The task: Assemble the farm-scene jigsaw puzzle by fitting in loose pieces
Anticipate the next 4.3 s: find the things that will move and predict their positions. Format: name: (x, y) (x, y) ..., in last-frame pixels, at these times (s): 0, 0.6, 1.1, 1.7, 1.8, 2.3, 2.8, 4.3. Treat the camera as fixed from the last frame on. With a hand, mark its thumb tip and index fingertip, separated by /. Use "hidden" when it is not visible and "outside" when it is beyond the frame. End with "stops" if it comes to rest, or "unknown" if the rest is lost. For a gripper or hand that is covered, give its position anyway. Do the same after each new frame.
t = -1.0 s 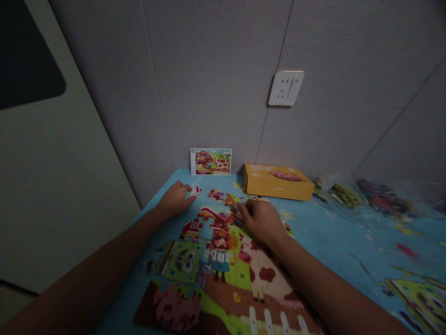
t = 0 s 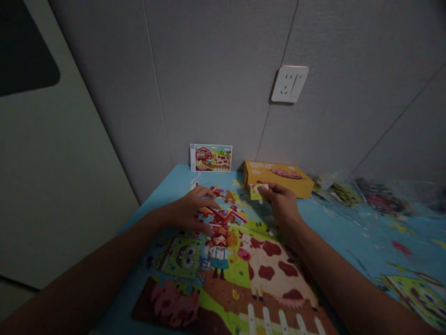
green puzzle piece with cream patch: (258, 191) (203, 243) (190, 265) (190, 268) (190, 268) (189, 263) (186, 265) (189, 257)
left hand: (210, 237)/(220, 211) (190, 262)/(220, 215) (193, 250)/(217, 211) (183, 254)/(210, 209) (178, 255)/(208, 209) (173, 265)/(211, 214) (170, 266)/(211, 215) (196, 261)/(194, 251)
right hand: (259, 188)/(259, 187) (208, 239)/(218, 234) (198, 265)/(204, 249) (200, 266)/(202, 255) (201, 266)/(204, 256) (200, 262)/(209, 260) (193, 269)/(207, 263) (204, 250)/(213, 250)

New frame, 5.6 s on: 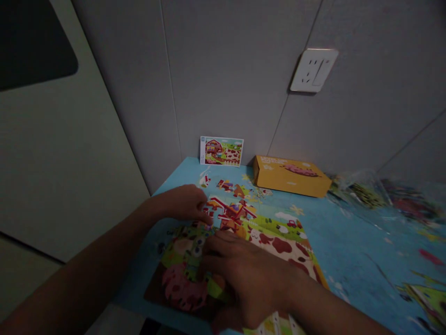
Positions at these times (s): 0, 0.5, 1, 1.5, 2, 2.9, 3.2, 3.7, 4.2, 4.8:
pale blue puzzle piece with red stripe: (205, 181) (205, 181) (205, 181) (205, 181) (205, 181) (205, 181) (205, 181) (204, 180) (212, 173) (245, 195)
red puzzle piece with barn window: (206, 213) (206, 213) (206, 213) (213, 210) (218, 207) (221, 213) (220, 211) (207, 201) (207, 201) (207, 197)
left hand: (213, 224)/(196, 215) (223, 194)/(227, 188) (218, 185)/(221, 187) (210, 231)/(211, 208) (220, 223)/(217, 205) (225, 233)/(230, 216) (220, 228)/(227, 213) (209, 184)/(202, 178) (214, 180)/(209, 174) (211, 209)/(213, 189)
right hand: (219, 323)/(204, 281) (231, 298)/(213, 258) (221, 265)/(222, 253) (237, 213)/(239, 219) (244, 206)/(242, 203) (245, 207)/(242, 203) (245, 207)/(243, 204) (250, 206)/(246, 203) (246, 203)/(245, 200) (253, 193)/(250, 196)

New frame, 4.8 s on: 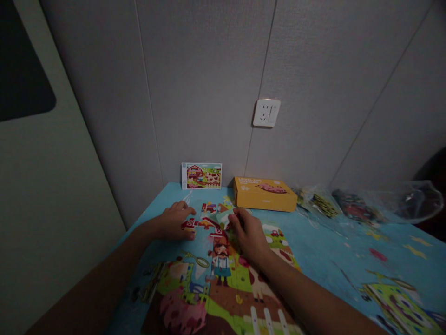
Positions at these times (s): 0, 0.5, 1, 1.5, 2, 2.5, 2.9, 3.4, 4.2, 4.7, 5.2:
pale blue puzzle piece with red stripe: (224, 219) (217, 224) (191, 216) (192, 220) (189, 221) (192, 219) (192, 220) hidden hidden hidden hidden
red puzzle piece with barn window: (189, 225) (187, 231) (184, 242) stops
red puzzle piece with purple and orange details: hidden hidden hidden hidden hidden hidden (230, 220) (221, 220) (215, 222) (192, 230) (195, 233)
left hand: (193, 238)/(195, 215) (214, 233)/(215, 222) (188, 212)/(187, 213) (197, 225)/(197, 213) (190, 228)/(192, 215) (193, 224)/(196, 214) (198, 223)/(201, 219) (213, 239)/(217, 220) (211, 222)/(214, 219) (194, 227)/(191, 230) (199, 236)/(191, 235)
right hand: (232, 216)/(230, 219) (221, 231)/(218, 230) (228, 228)/(221, 224) (229, 228)/(221, 227) (227, 229)/(221, 230) (227, 231)/(220, 232) (235, 220)/(232, 218) (231, 229)/(230, 217) (223, 234)/(218, 216) (226, 238)/(217, 217) (229, 235)/(217, 224)

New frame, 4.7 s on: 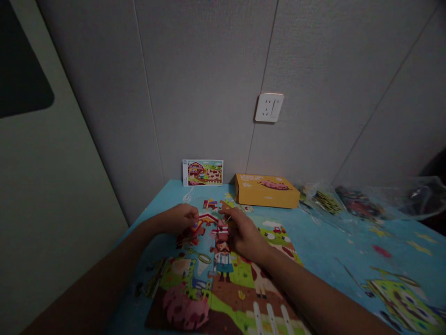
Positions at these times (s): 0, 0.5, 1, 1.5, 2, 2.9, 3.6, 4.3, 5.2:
red puzzle piece with barn window: (186, 240) (186, 240) (186, 240) (185, 237) (195, 238) (197, 255) stops
left hand: (196, 224)/(193, 227) (202, 232)/(193, 232) (203, 231)/(194, 230) (202, 225)/(193, 227) (211, 220)/(198, 226) (202, 238)/(201, 226) (201, 241)/(197, 229) (202, 237)/(201, 226) (203, 229)/(200, 227)
right hand: (228, 235)/(220, 214) (231, 232)/(219, 220) (231, 231)/(218, 222) (232, 232)/(218, 223) (232, 231)/(219, 223) (231, 231)/(219, 224) (228, 232)/(219, 230) (226, 233)/(218, 230) (227, 228)/(221, 227)

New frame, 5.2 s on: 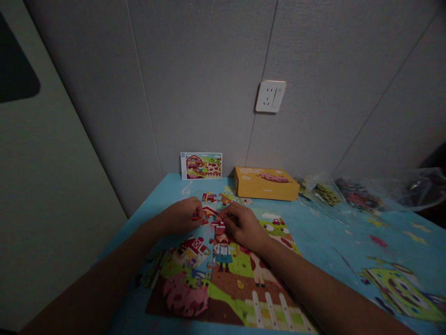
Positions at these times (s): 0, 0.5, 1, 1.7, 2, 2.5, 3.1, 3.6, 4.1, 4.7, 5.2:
red puzzle piece with purple and orange details: (198, 216) (196, 216) (199, 218) (199, 223) (200, 222) (200, 224) stops
left hand: (202, 222)/(199, 220) (200, 223)/(199, 216) (202, 227)/(204, 223) (201, 234)/(205, 230) (203, 233)/(204, 228) (203, 233)/(205, 228) (203, 234)/(205, 230) (202, 232)/(204, 228) (199, 236)/(203, 230) (199, 239)/(208, 228) (200, 240)/(212, 228)

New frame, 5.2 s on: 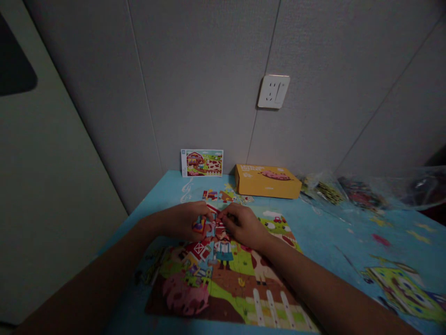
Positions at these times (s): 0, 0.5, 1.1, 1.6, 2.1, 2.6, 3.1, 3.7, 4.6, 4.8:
left hand: (200, 237)/(212, 226) (205, 237)/(212, 230) (206, 236)/(211, 230) (197, 235)/(213, 233) (198, 234)/(210, 231) (198, 231)/(211, 234) (204, 243)/(206, 225) (207, 239)/(207, 229) (211, 241)/(209, 229) (207, 244)/(207, 227)

